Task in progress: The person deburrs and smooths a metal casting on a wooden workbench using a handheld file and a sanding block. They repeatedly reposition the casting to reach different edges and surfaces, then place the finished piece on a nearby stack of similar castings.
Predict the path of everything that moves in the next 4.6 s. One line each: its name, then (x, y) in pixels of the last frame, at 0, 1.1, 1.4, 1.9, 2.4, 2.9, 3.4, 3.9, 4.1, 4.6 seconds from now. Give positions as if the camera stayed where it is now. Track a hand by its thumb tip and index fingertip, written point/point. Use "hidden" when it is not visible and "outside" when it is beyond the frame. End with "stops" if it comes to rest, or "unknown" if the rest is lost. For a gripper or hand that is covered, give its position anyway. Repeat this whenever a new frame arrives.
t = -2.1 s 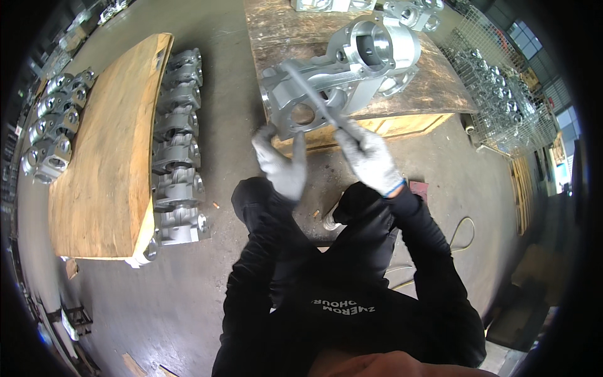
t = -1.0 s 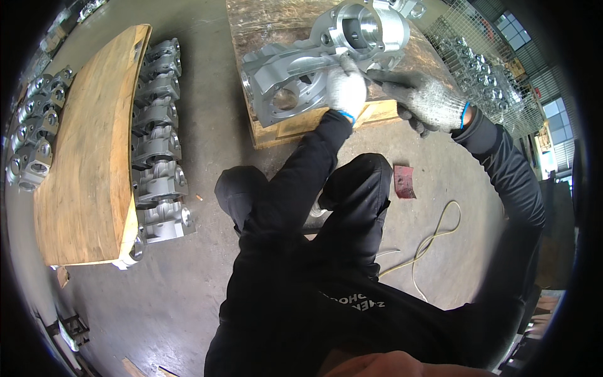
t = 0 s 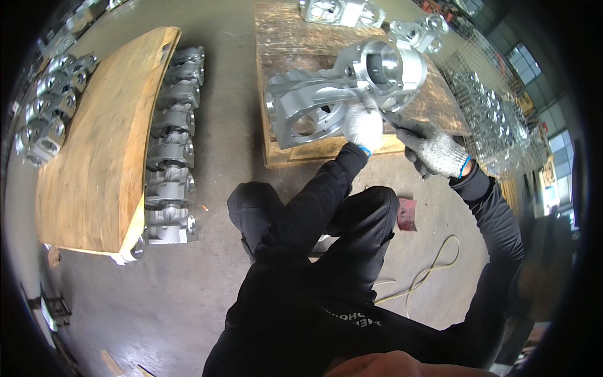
silver metal casting: (345, 94) (348, 98) (346, 99) (338, 104) (352, 84) (339, 104) (339, 94) (340, 86) stops
hand file with green handle: (379, 109) (330, 70) (327, 72) (317, 81) (282, 78) (281, 85) (276, 73) (268, 68) stops
left hand: (366, 86)/(376, 112) (299, 144)/(271, 118) (299, 143)/(271, 116) (298, 141)/(270, 115) (295, 141)/(269, 116) (296, 137)/(269, 114) (293, 135)/(269, 111) (285, 124)/(265, 99) stops
right hand: (399, 132)/(393, 120) (329, 68)/(346, 66) (332, 72)/(338, 71) (337, 82)/(333, 79) (289, 66)/(302, 69) (286, 77)/(291, 76) (293, 72)/(286, 70) (283, 65)/(278, 63) (289, 61)/(285, 61) (294, 63)/(286, 62)

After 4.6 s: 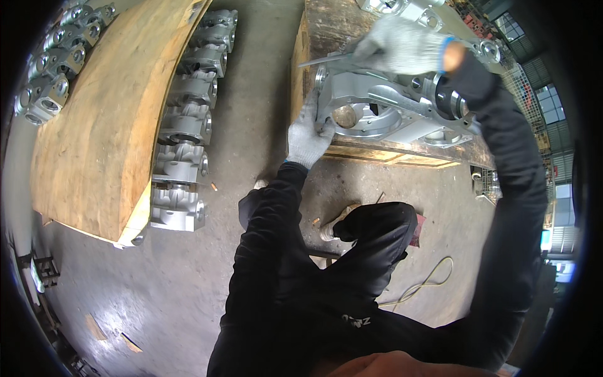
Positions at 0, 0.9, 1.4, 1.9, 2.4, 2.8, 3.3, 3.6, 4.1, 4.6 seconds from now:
silver metal casting: (403, 100) (403, 101) (403, 112) (387, 108) (403, 118) (366, 103) (407, 98) (406, 105) stops
hand file with green handle: (334, 58) (324, 68) (327, 71) (353, 83) (340, 71) (344, 91) (323, 101) (328, 164) (337, 158) (343, 162)
left hand: (329, 121)/(312, 89) (328, 121)/(312, 89) (327, 121)/(312, 89) (328, 120)/(310, 88) (326, 118)/(308, 90) (326, 119)/(309, 91) (321, 124)/(301, 103) (315, 140)/(331, 145) (326, 130)/(332, 149) (333, 129)/(337, 149)
right hand: (366, 64)/(355, 58) (369, 60)/(358, 55) (370, 80)/(362, 77) (390, 99)/(381, 94) (380, 82)/(368, 81) (380, 103)/(369, 101) (359, 124)/(354, 121) (361, 201)/(358, 178) (358, 185)/(345, 179) (358, 189)/(351, 174)

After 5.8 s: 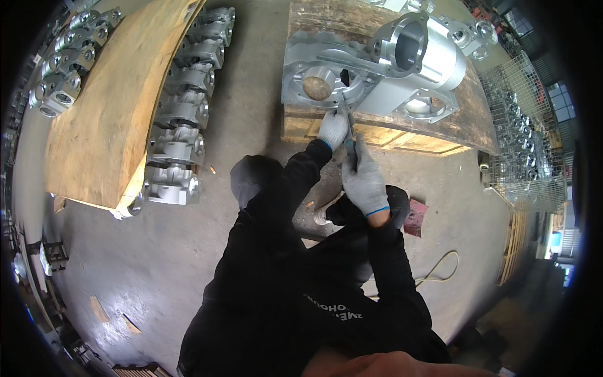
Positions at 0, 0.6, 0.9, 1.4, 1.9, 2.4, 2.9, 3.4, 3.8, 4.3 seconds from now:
hand file with green handle: (348, 127) (335, 114) (341, 112) (350, 111) (347, 110) (354, 115) (357, 112) (356, 111) (342, 109) (354, 125)
left hand: (342, 100)/(349, 116) (319, 89)/(321, 104) (325, 95)/(327, 108) (331, 94)/(339, 111) (328, 92)/(339, 107) (334, 96)/(345, 110) (337, 93)/(347, 110) (337, 94)/(351, 108) (318, 90)/(333, 106) (346, 74)/(346, 80)
right hand: (348, 161)/(357, 140) (355, 129)/(353, 119) (363, 128)/(359, 118) (371, 122)/(365, 113) (374, 122)/(370, 114) (374, 132)/(368, 124) (371, 131)/(371, 124) (379, 127)/(379, 123) (367, 125)/(363, 115) (362, 149)/(367, 131)

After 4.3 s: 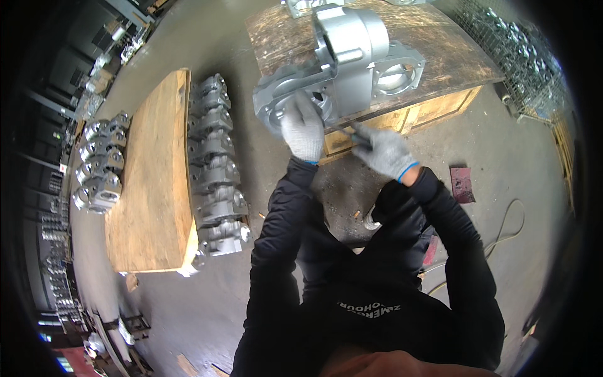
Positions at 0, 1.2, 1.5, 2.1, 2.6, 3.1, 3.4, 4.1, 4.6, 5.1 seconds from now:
silver metal casting: (344, 72) (328, 70) (329, 68) (328, 68) (327, 68) (326, 67) (324, 67) (328, 68) (322, 68) (310, 73)
hand file with green handle: (341, 130) (294, 112) (296, 110) (298, 111) (295, 117) (293, 115) (295, 117) (445, 55) (441, 84) (414, 100)
left hand: (303, 96)/(309, 99) outside outside outside outside outside outside outside outside (245, 22)/(252, 20)
right hand: (357, 147)/(355, 129) (299, 136)/(295, 146) (299, 134)/(295, 144) (311, 125)/(309, 138) (306, 131)/(307, 143) (306, 130)/(305, 142) (305, 134)/(305, 146) (422, 74)/(426, 72) (407, 99)/(411, 98) (387, 129)/(395, 119)

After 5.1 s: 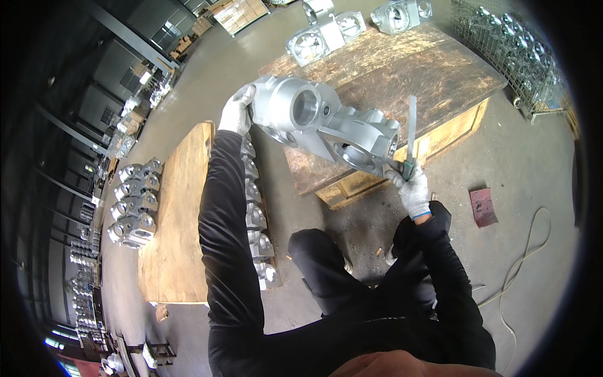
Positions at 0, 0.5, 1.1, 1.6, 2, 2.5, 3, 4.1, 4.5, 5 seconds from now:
silver metal casting: (316, 124) (316, 126) (318, 125) (317, 126) (317, 126) (319, 132) (315, 129) (303, 144) (303, 154) (302, 168)
hand file with green handle: (412, 137) (420, 144) (413, 102) (350, 89) (272, 88) (247, 103) (236, 73) (257, 121) (242, 128) (398, 178)
left hand: (249, 86)/(256, 82) (252, 85)/(257, 82) (254, 84)/(260, 84) (256, 87)/(264, 87) (260, 102)/(269, 101) (265, 106)/(275, 105) (247, 110)/(255, 111) (227, 137)/(246, 136) (223, 145)/(234, 140) (228, 207)/(238, 198)
right hand: (389, 170)/(396, 159) (411, 171)/(411, 168) (413, 153)/(428, 122) (381, 127)/(376, 99) (295, 86)/(291, 79) (254, 96)/(269, 89) (259, 76)/(256, 63) (292, 120)/(281, 113) (268, 125)/(259, 121) (412, 214)/(411, 195)

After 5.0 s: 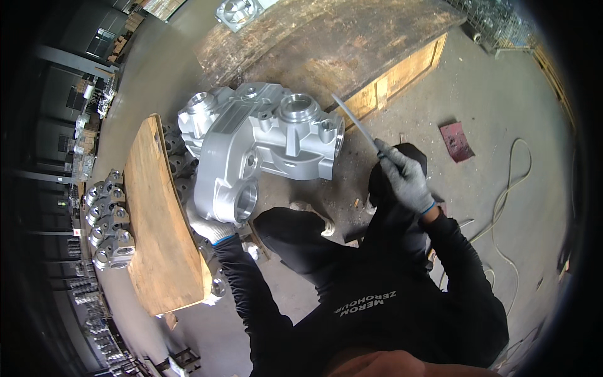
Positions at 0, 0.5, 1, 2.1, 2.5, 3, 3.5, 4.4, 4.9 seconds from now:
silver metal casting: (253, 137) (256, 149) (254, 148) (250, 151) (247, 153) (248, 157) stops
hand file with green handle: (360, 126) (327, 140) (323, 130) (339, 137) (339, 135) (345, 130) (355, 134) (347, 129) (353, 137)
left hand: (187, 201)/(196, 188) (214, 216)/(218, 204) (215, 216)/(220, 203) (213, 220)/(218, 205) (212, 222)/(216, 207) (214, 226)/(215, 214) (218, 227)/(214, 218) (220, 223)/(212, 217) (213, 225)/(215, 213)
right hand: (383, 163)/(378, 143) (347, 186)/(343, 161) (347, 183)/(342, 158) (356, 166)/(350, 141) (352, 156)/(344, 138) (383, 154)/(371, 139) (399, 154)/(384, 143) (382, 147)/(365, 131) (380, 155)/(365, 138)

